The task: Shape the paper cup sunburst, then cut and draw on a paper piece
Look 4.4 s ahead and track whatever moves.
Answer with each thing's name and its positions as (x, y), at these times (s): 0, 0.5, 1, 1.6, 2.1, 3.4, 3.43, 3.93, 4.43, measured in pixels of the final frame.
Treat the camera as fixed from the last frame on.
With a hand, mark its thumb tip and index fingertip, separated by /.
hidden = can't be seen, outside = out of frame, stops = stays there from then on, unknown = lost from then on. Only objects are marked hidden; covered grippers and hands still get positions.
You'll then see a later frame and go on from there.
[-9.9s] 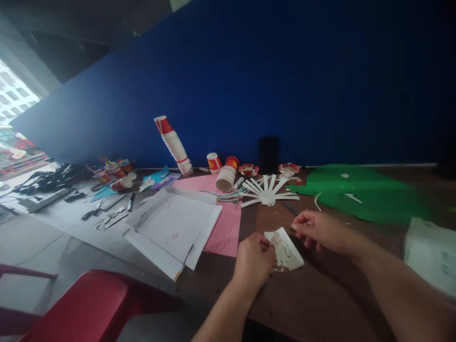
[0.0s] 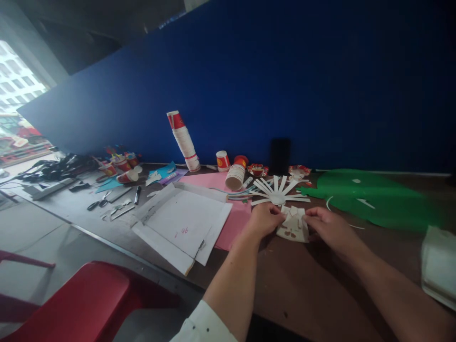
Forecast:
white paper cutout template: (293, 219) (293, 219) (292, 219) (293, 216) (292, 217) (289, 212) (288, 211) (289, 204) (288, 205)
plain white curved paper piece: (294, 228) (294, 227) (293, 226) (295, 223) (295, 224) (291, 219) (290, 217) (291, 210) (289, 210)
left hand: (284, 217)/(282, 219) (282, 218)/(282, 219) (282, 219)/(279, 213) (289, 216)/(287, 216) (288, 216)/(282, 217) (284, 215)/(283, 213) (284, 213)/(282, 212) (281, 205)/(278, 204) (279, 204)/(277, 205)
right hand: (301, 216)/(300, 214) (302, 214)/(301, 213) (296, 215)/(298, 214) (296, 216)/(300, 213) (296, 215)/(300, 213) (293, 216)/(293, 215) (293, 216)/(292, 215) (292, 219)/(292, 215) (290, 223)/(289, 215)

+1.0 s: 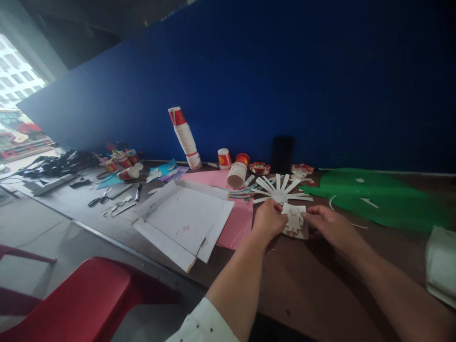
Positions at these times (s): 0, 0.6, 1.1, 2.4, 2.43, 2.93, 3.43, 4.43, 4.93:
white paper cutout template: (294, 218) (296, 215) (295, 216) (291, 211) (290, 210) (292, 203) stops
plain white curved paper piece: (296, 225) (298, 222) (297, 223) (293, 218) (292, 216) (293, 208) stops
left hand: (284, 218)/(281, 211) (291, 215)/(289, 215) (291, 214)/(284, 216) (287, 213)/(285, 212) (286, 212)/(284, 211) (283, 204)/(281, 203) stops
right hand: (299, 213)/(301, 213) (299, 214)/(302, 212) (299, 214)/(302, 212) (295, 214)/(295, 214) (296, 214)/(295, 214) (295, 218)/(295, 214) (293, 221)/(292, 214) (292, 218)/(295, 225) (291, 219)/(296, 226)

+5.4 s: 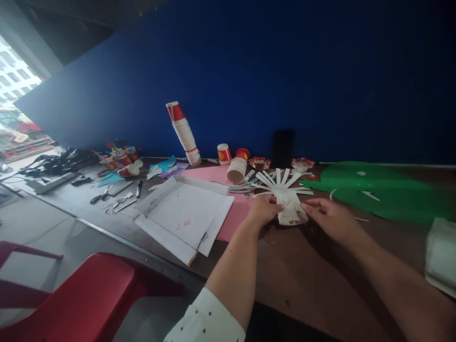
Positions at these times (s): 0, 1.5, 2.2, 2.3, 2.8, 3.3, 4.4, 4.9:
white paper cutout template: (289, 206) (291, 218) (287, 215) (288, 215) stops
plain white curved paper piece: (292, 214) (291, 224) (287, 222) (288, 222) (290, 219) hidden hidden hidden
left hand: (283, 208)/(281, 208) (285, 217)/(282, 215) (285, 218)/(277, 208) (284, 217)/(279, 210) (287, 220)/(286, 220) stops
right hand: (301, 204)/(302, 205) (296, 217)/(303, 222) (287, 225)/(287, 220) (287, 225)/(285, 220) (286, 224)/(283, 221) (289, 226)/(281, 219) unknown

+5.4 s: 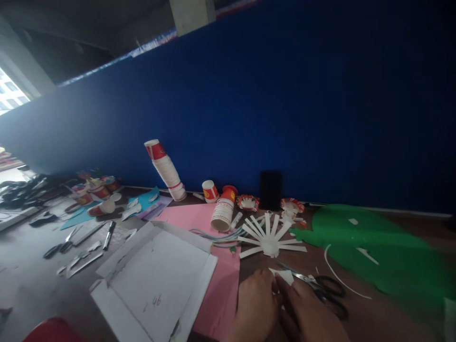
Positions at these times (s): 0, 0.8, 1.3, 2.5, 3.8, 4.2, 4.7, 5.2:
white paper cutout template: (283, 277) (284, 276) (285, 276) (285, 278) (285, 288) stops
left hand: (278, 295)/(278, 291) (279, 290)/(276, 287) (278, 289)/(276, 285) (283, 291)/(275, 285) (281, 294)/(276, 292) (280, 294)/(276, 290) (281, 294)/(276, 292) (280, 296)/(274, 276)
right hand: (283, 304)/(273, 278) (281, 299)/(274, 278) (281, 299)/(274, 279) (286, 298)/(276, 278) (291, 290)/(282, 289) (292, 289)/(281, 287) (290, 291)/(283, 279) (291, 291)/(283, 281)

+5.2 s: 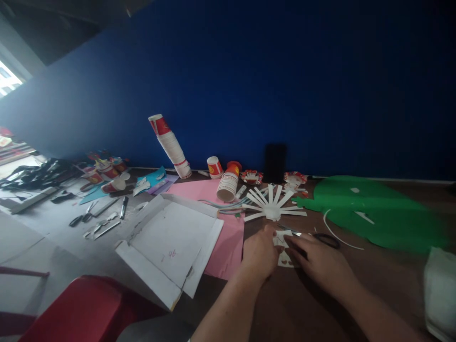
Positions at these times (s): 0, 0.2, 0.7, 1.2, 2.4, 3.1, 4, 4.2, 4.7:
left hand: (280, 249)/(275, 235) (280, 248)/(276, 237) (281, 249)/(275, 238) (281, 250)/(276, 238) (278, 244)/(275, 236) (278, 245)/(276, 237) (279, 245)/(277, 237) (271, 235)/(271, 232) (271, 236)/(274, 239)
right hand: (290, 246)/(283, 240) (290, 246)/(283, 241) (290, 246)/(284, 242) (290, 247)/(283, 242) (290, 256)/(283, 239) (289, 257)/(283, 241) stops

